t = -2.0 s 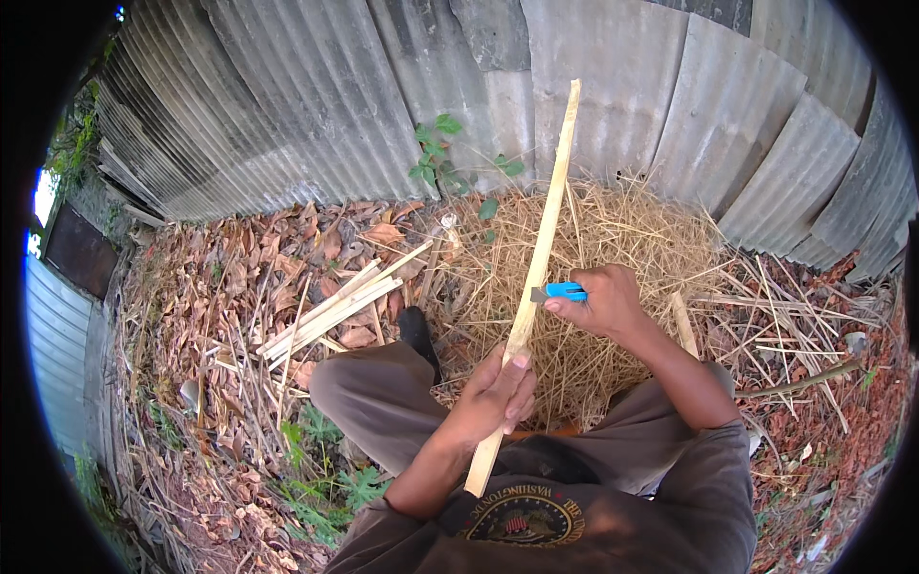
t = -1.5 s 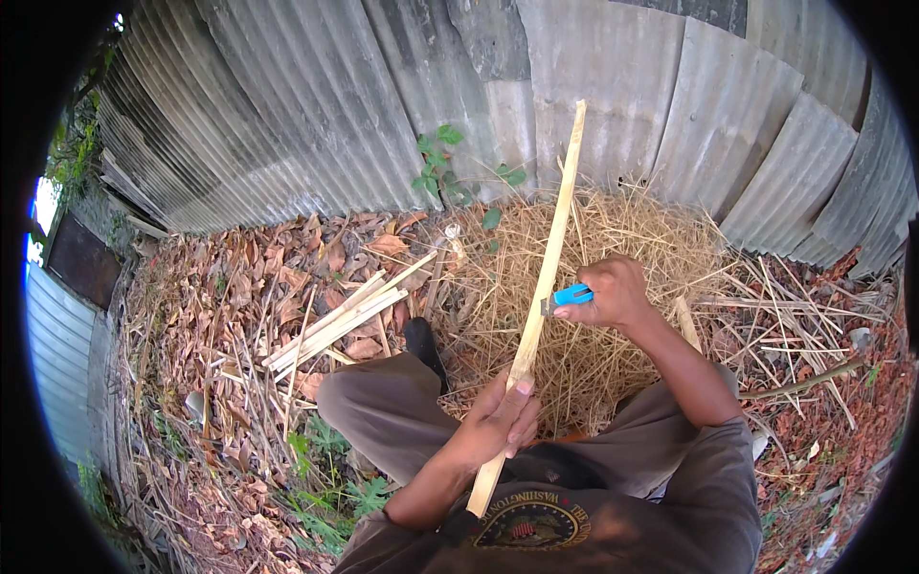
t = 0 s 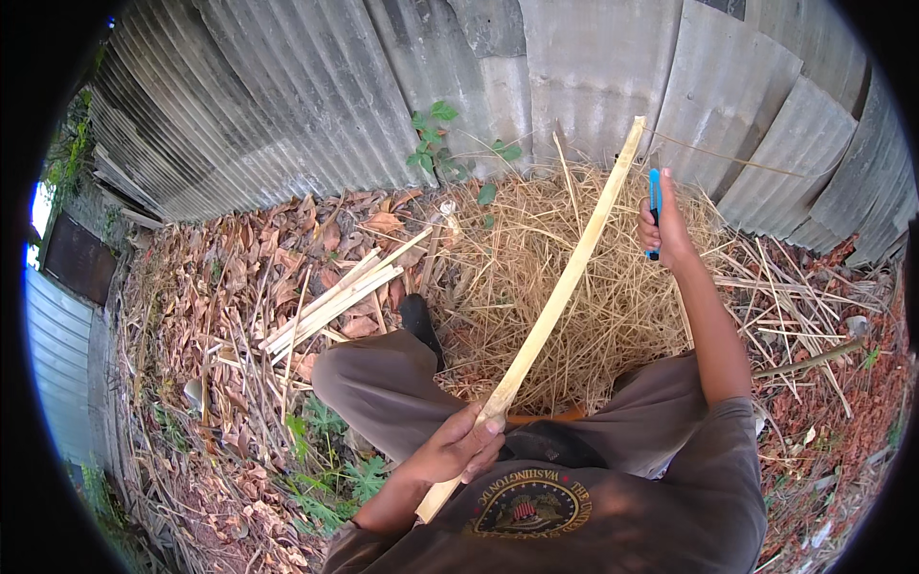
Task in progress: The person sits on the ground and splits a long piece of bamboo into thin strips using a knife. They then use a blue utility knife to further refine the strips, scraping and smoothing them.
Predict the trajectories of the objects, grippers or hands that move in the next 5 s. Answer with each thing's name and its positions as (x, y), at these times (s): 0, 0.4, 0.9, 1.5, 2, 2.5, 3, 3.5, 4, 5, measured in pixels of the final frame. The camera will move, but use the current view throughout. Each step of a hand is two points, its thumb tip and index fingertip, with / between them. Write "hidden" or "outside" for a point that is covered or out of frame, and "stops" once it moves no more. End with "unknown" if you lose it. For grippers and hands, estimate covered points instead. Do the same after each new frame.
long pale bamboo strip: (551, 313) (522, 277) (539, 294) (530, 290) (564, 334) (539, 325) (518, 270) (524, 288) (538, 294) (568, 373)
blue utility knife: (655, 205) (551, 311) (591, 230) (559, 286) (677, 181) (656, 201) (534, 315) (549, 287) (584, 228) (602, 234)
left hand: (496, 418)/(504, 428) (502, 344)/(518, 358) (508, 351)/(519, 366) (503, 357)/(515, 374) (482, 446)/(491, 460) (476, 435)/(472, 420) (502, 368)/(497, 339) (513, 374)/(510, 351) (515, 375)/(511, 354) (486, 490)/(488, 474)
right hand: (660, 174)/(655, 223) (531, 327)/(563, 312) (561, 256)/(597, 264) (546, 281)/(584, 277) (662, 171)/(680, 200) (666, 173)/(659, 217) (515, 336)/(562, 316) (534, 296)/(577, 288) (551, 255)/(593, 256) (722, 165)/(725, 201)

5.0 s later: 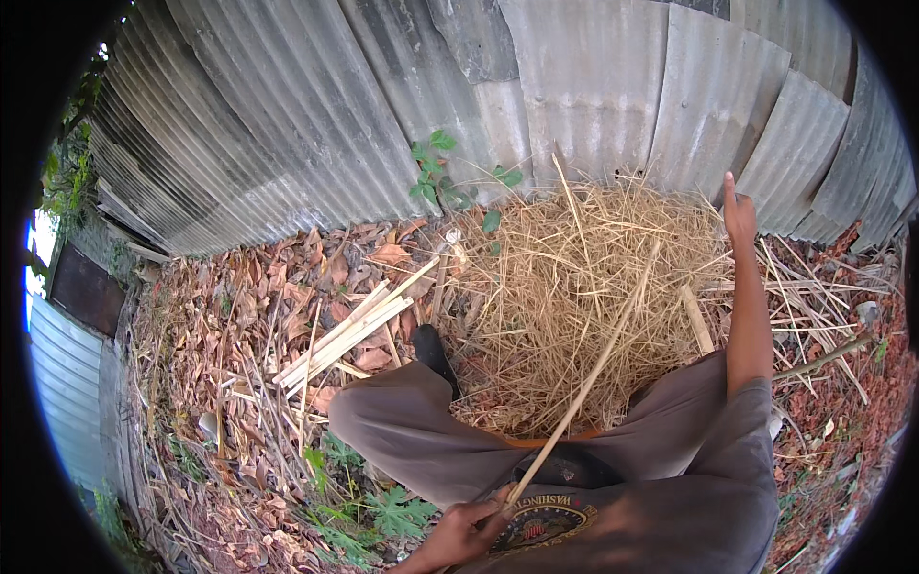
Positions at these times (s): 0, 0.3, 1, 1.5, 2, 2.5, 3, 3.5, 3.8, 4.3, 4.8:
long pale bamboo strip: (582, 397) (518, 335) (537, 310) (536, 309) (547, 328) (575, 377) (532, 320) (552, 328) (543, 328) (580, 374) (538, 315)
blue utility knife: (607, 258) (614, 260) (559, 324) (563, 309) (590, 246) (673, 194) (553, 351) (588, 257) (570, 302) (667, 198) (558, 339)
left hand: (508, 515)/(509, 500) (500, 430)/(499, 412) (530, 412)/(522, 393) (524, 399)/(514, 372) (529, 423)/(526, 405) (513, 500)/(517, 477) (506, 410)/(525, 409) (525, 412)/(543, 409) (523, 418)/(537, 432) (519, 490)/(527, 466) (524, 405)/(527, 391)
right hand: (720, 173)/(726, 209) (598, 266)/(628, 278) (547, 332)/(587, 318) (546, 337)/(587, 309) (568, 268)/(608, 264) (656, 183)/(675, 211) (536, 372)/(577, 346) (560, 284)/(605, 283) (548, 331)/(594, 312) (648, 189)/(671, 216) (538, 363)/(584, 340)

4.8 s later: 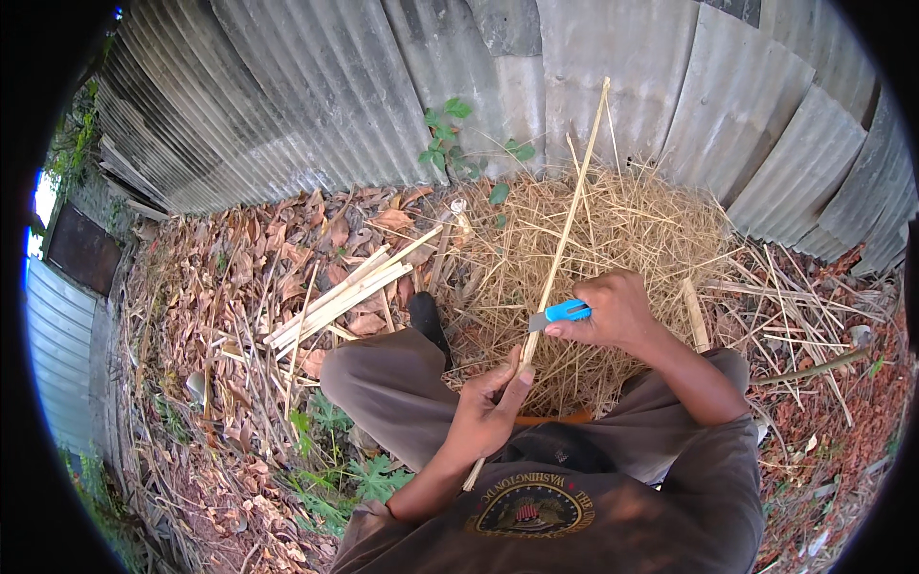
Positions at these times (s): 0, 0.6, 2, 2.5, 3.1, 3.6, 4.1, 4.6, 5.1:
long pale bamboo strip: (550, 284) (546, 281) (556, 346) (542, 293) (551, 325) (572, 339) (530, 360) (548, 272) (552, 270)
blue utility knife: (567, 311) (565, 300) (703, 191) (549, 345) (606, 246) (661, 192) (749, 216) (611, 266) (566, 309)
left hand: (528, 376)/(531, 361) (528, 370)/(531, 355) (495, 468)/(499, 447) (508, 412)/(505, 388) (504, 448)/(503, 422) (500, 469)/(500, 439) (459, 491)/(464, 472) (522, 371)/(529, 363) (533, 369)/(526, 340)
right hand: (546, 333)/(593, 315) (547, 325)/(592, 301) (690, 175)/(698, 211) (533, 364)/(583, 335) (593, 244)/(630, 255) (635, 199)/(662, 209) (741, 198)/(749, 228) (596, 275)/(629, 277) (549, 324)/(595, 302)

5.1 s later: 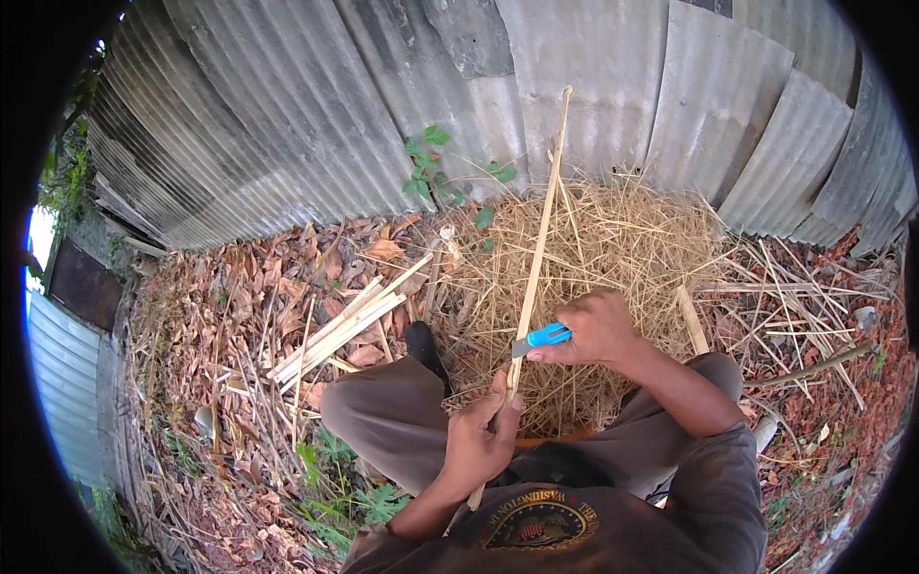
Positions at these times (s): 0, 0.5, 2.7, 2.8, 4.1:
long pale bamboo strip: (530, 298) (527, 304) (523, 294) (523, 296) (558, 372)
blue utility knife: (549, 336) (556, 294) (550, 286) (550, 286) (660, 202)
left hand: (517, 399)/(509, 370) (513, 411)/(507, 388) (512, 383)/(523, 372) (513, 384)/(522, 370) (487, 493)/(494, 468)
right hand: (532, 353)/(579, 326) (536, 319)/(582, 299) (531, 314)/(572, 283) (532, 313)/(572, 282) (646, 200)/(671, 215)

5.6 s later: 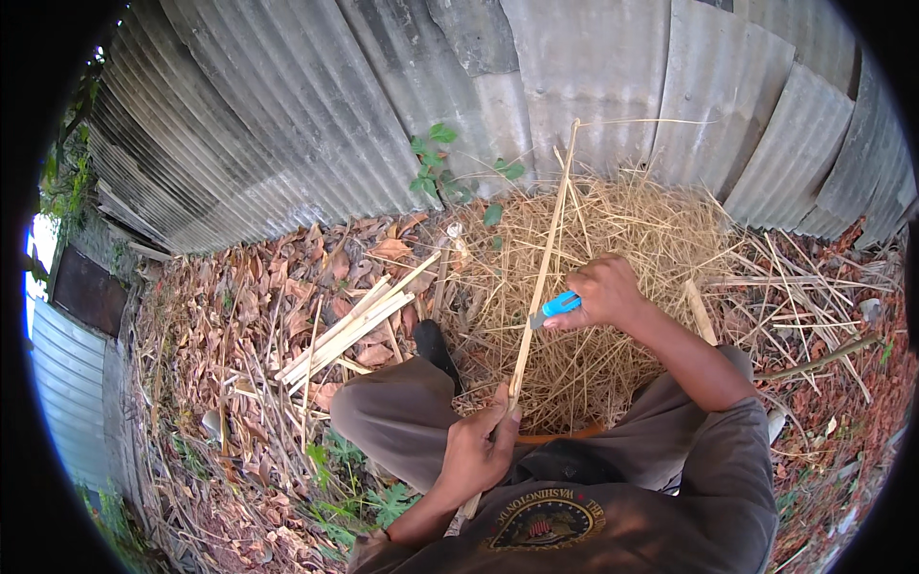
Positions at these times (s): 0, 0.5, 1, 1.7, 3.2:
long pale bamboo strip: (531, 321) (551, 352) (552, 366) (528, 321) (541, 335)
blue utility knife: (561, 304) (613, 229) (649, 219) (550, 335) (572, 288)
left hand: (514, 417)/(507, 393) (514, 458)/(514, 440) (493, 478)/(497, 452) (516, 423)/(515, 404) (520, 449)/(520, 428)
right hand: (547, 317)/(590, 294) (594, 235)/(630, 247) (648, 184)/(655, 236) (536, 345)/(582, 322) (554, 307)/(600, 295)

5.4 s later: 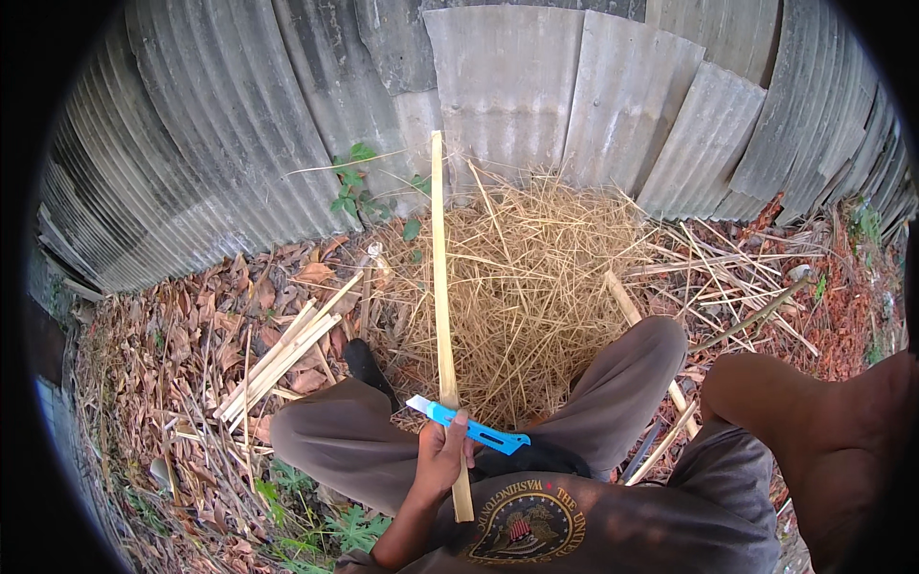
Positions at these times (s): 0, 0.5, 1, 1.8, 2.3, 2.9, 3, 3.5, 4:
long pale bamboo strip: (442, 324) (465, 331) (462, 302) (475, 162) (494, 200) (491, 225) (494, 224) (510, 235) (529, 272)
blue utility knife: (470, 426) (484, 439) (481, 419) (500, 218) (515, 233) (515, 234) (525, 215) (551, 213) (601, 191)
left hand: (463, 415)/(472, 435) (478, 426)/(481, 451) (480, 404)/(480, 436) (471, 244)/(476, 252) (480, 269)/(483, 268) (471, 302)/(474, 291) (472, 304)/(473, 295) (484, 325)/(481, 310) (479, 374)/(481, 354)

